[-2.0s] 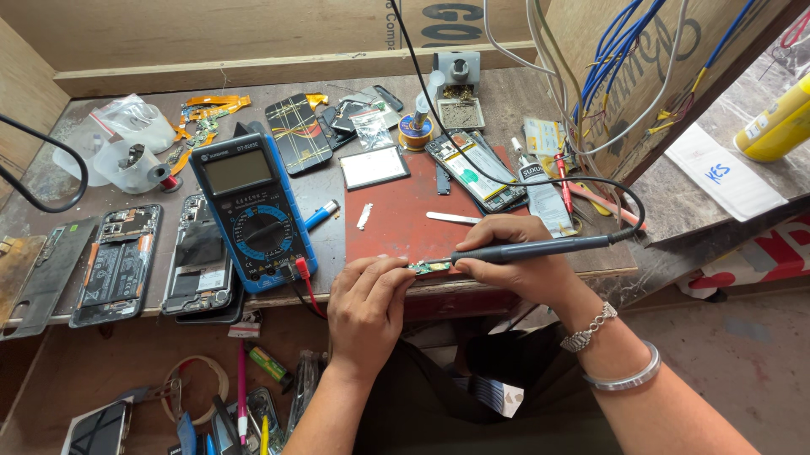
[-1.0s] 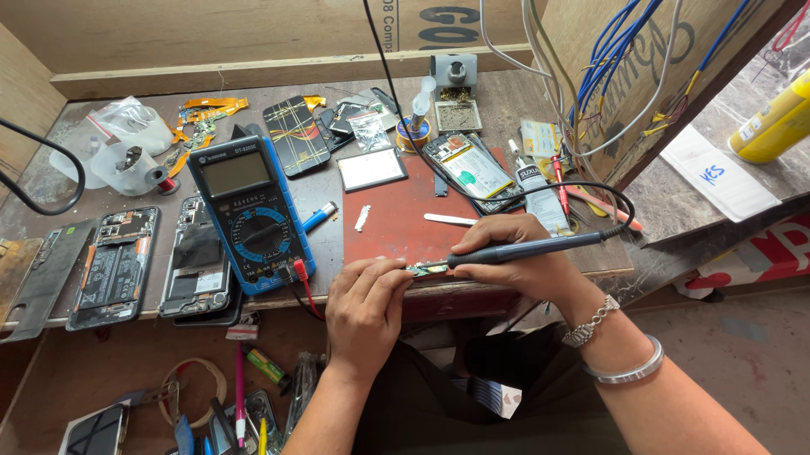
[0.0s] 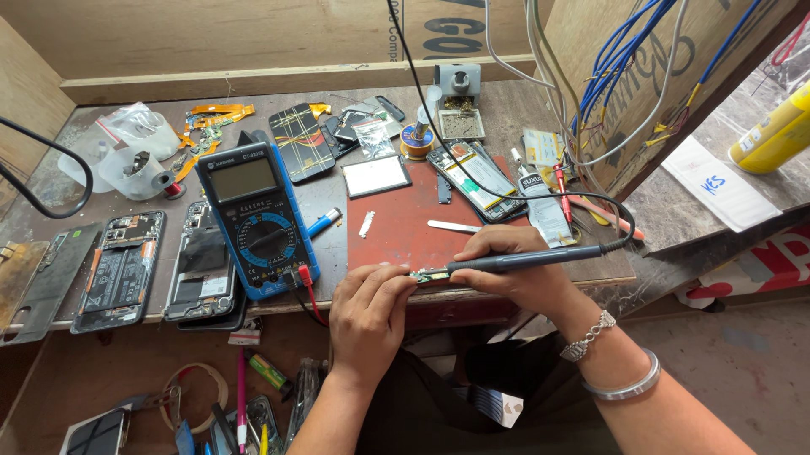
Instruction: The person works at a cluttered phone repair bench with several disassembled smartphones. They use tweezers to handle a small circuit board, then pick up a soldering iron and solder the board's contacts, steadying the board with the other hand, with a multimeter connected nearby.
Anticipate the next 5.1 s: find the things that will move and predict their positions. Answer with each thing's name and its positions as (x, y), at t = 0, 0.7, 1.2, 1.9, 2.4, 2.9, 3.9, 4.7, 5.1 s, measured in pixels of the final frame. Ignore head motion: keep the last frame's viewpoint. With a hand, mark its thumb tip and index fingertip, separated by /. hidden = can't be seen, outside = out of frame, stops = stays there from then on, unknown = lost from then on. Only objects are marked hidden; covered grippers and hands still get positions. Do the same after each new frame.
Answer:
blue-grey soldering iron: (523, 259) (531, 251) (512, 263) (523, 254) (535, 260) (529, 262) (525, 264) (528, 266) (527, 276)
right hand: (460, 279)/(465, 262) (469, 249)/(473, 235) (469, 258)/(462, 240) (463, 244)/(482, 253) (475, 252)/(478, 242) (469, 273)/(468, 263) (464, 274)/(465, 261) (466, 273)/(469, 263) (463, 278)/(471, 267)

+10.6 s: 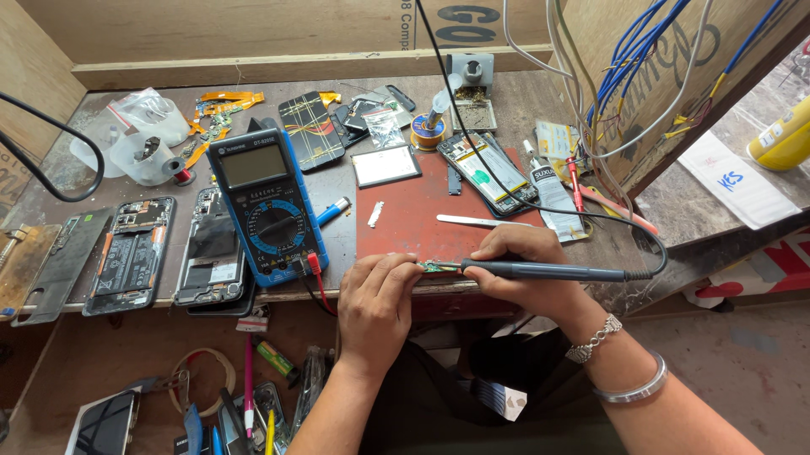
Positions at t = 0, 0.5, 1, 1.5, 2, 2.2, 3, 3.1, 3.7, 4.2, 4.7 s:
blue-grey soldering iron: (539, 270) (537, 271) (537, 272) (534, 268) (536, 267) (535, 268) (536, 251) (540, 251) (543, 280) (557, 252) (542, 256)
right hand: (472, 273)/(480, 262) (469, 275)/(478, 262) (470, 273)/(477, 261) (466, 272)/(474, 261) (467, 269)/(479, 260) (466, 268)/(478, 261) (470, 254)/(475, 249) (472, 250)/(477, 243) (480, 274)/(476, 263) (485, 245)/(492, 248) (477, 265)/(476, 254)

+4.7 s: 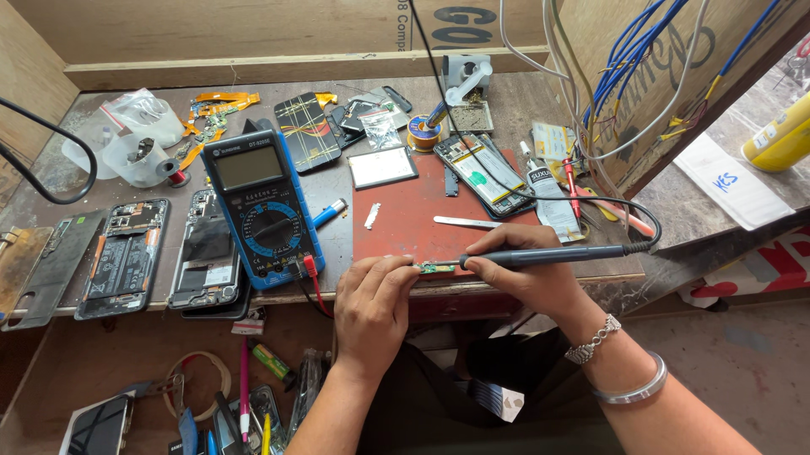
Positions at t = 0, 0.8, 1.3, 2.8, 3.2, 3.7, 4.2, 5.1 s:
blue-grey soldering iron: (538, 257) (531, 258) (529, 256) (539, 256) (532, 259) (521, 255) (504, 254) (490, 259)
small green circuit board: (434, 268) (433, 267) (433, 269) (417, 260) (421, 264) (414, 264) (403, 267) (383, 263)
left hand: (408, 277)/(412, 268) (410, 276)/(411, 268) (410, 275)/(412, 269) (426, 286)/(409, 272) (419, 293)/(408, 270) (419, 291)/(412, 267) (409, 291)/(390, 260) (393, 285)/(366, 238)
right hand: (473, 265)/(472, 254) (464, 269)/(467, 256) (461, 267)/(467, 255) (471, 255)/(470, 240) (467, 260)/(468, 238) (462, 252)/(463, 235) (448, 252)/(449, 236) (431, 258)/(429, 243)

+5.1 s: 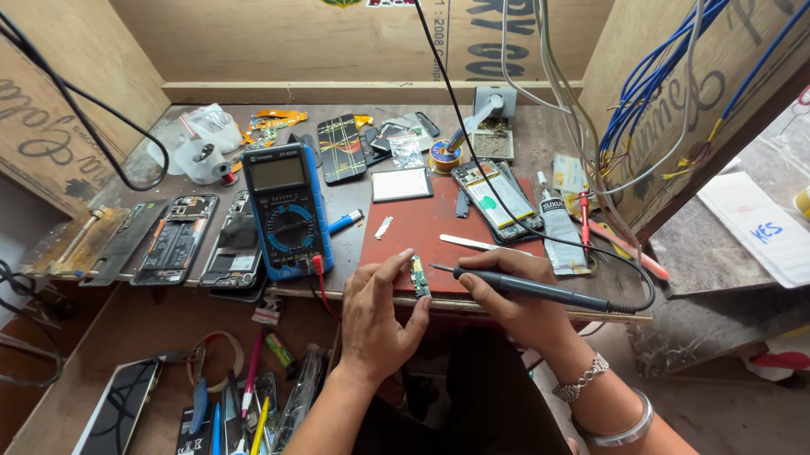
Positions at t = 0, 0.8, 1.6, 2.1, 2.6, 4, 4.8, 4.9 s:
blue-grey soldering iron: (525, 287) (554, 326) (550, 323) (550, 321) (550, 321) (546, 321) stops
small green circuit board: (419, 277) (440, 301) (440, 300) (440, 299) (440, 298) hidden (441, 300) (440, 299)
left hand: (426, 299)/(406, 252) (443, 327)/(424, 291) stops
right hand: (466, 279)/(465, 264) (480, 314)/(480, 302) (477, 313)/(478, 301) (477, 312)/(479, 301) (478, 312)/(479, 300) (473, 309)/(480, 300) stops

